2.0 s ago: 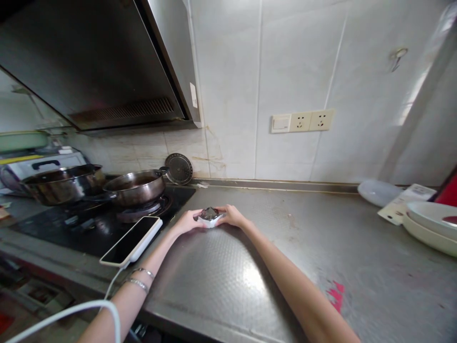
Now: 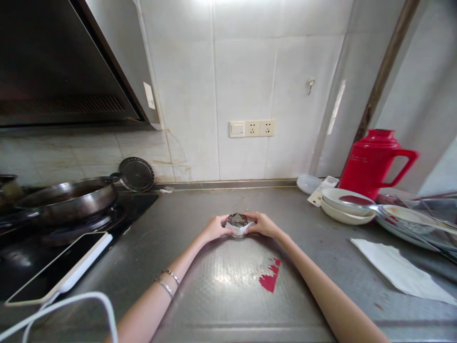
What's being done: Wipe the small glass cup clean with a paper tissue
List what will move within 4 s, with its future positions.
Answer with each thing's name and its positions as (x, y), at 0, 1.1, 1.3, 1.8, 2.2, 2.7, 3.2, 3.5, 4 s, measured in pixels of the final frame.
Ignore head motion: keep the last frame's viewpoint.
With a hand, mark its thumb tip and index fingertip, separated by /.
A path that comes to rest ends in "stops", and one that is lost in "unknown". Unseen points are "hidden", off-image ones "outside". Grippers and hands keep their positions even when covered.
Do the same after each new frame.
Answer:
small folded white paper tissue: (239, 230) (241, 232) (244, 231) (243, 214) (239, 215) (235, 212) (236, 212) (243, 214) (237, 223)
left hand: (235, 234)/(237, 217) (236, 240)/(231, 211) (238, 239)/(228, 209) (237, 217)/(235, 206) (236, 213)/(237, 216) (233, 212)/(231, 217) (232, 211)/(233, 215) (239, 227)/(228, 209) (244, 237)/(233, 209)
right hand: (244, 233)/(238, 216) (251, 229)/(248, 221) (252, 227)/(255, 230) (249, 208)/(250, 211) (242, 216)/(242, 219) (236, 217)/(236, 210) (239, 212)/(238, 217) (245, 214)/(239, 214) (249, 229)/(240, 229)

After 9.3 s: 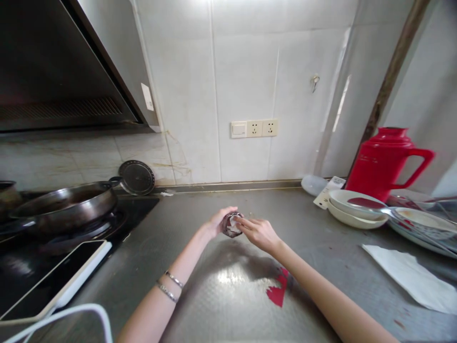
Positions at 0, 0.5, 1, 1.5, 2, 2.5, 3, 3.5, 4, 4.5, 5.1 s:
left hand: (237, 208)/(241, 216) (228, 206)/(233, 210) (230, 210)/(234, 212) (231, 209)/(235, 212) (230, 209)/(234, 210) (225, 206)/(237, 213) (234, 210)/(239, 216) (235, 209)/(235, 211) (226, 204)/(235, 213) unknown
right hand: (244, 229)/(237, 229) (239, 235)/(226, 225) (239, 239)/(227, 233) (243, 232)/(233, 228) (230, 236)/(226, 236) (245, 231)/(238, 228) (248, 231)/(243, 229) (234, 232)/(238, 239) (245, 231)/(241, 232) (245, 232)/(239, 232) (234, 243)/(227, 233)

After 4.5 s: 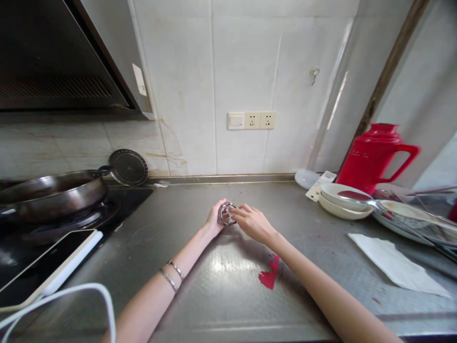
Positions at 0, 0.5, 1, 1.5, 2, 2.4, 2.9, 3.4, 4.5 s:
right hand: (239, 222)/(233, 222) (228, 232)/(221, 222) (235, 222)/(232, 221) (238, 225)/(232, 225) (231, 227)/(227, 225) (231, 227)/(229, 224) (237, 224)/(232, 219) (237, 226)/(234, 221) (236, 227)/(232, 226)

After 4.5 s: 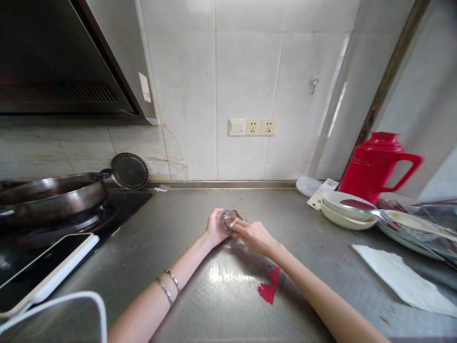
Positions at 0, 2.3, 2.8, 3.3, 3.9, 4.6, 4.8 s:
right hand: (236, 235)/(231, 233) (224, 233)/(222, 227) (239, 232)/(232, 234) (236, 234)/(231, 232) (232, 231)/(234, 233) (241, 231)/(234, 232) (228, 237)/(228, 234)

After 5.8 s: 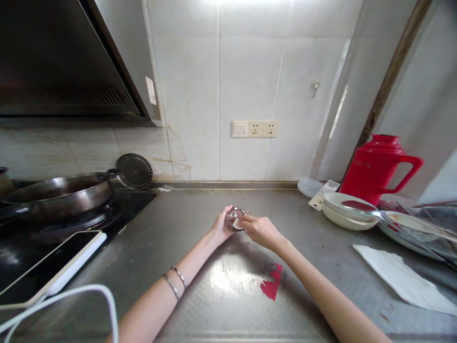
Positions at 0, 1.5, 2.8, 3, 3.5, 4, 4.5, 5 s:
right hand: (246, 229)/(237, 230) (242, 230)/(236, 229) (238, 234)/(231, 230) (230, 233)/(227, 230) (242, 229)/(234, 230) (243, 230)/(235, 225) (240, 226)/(235, 221) (245, 231)/(237, 233)

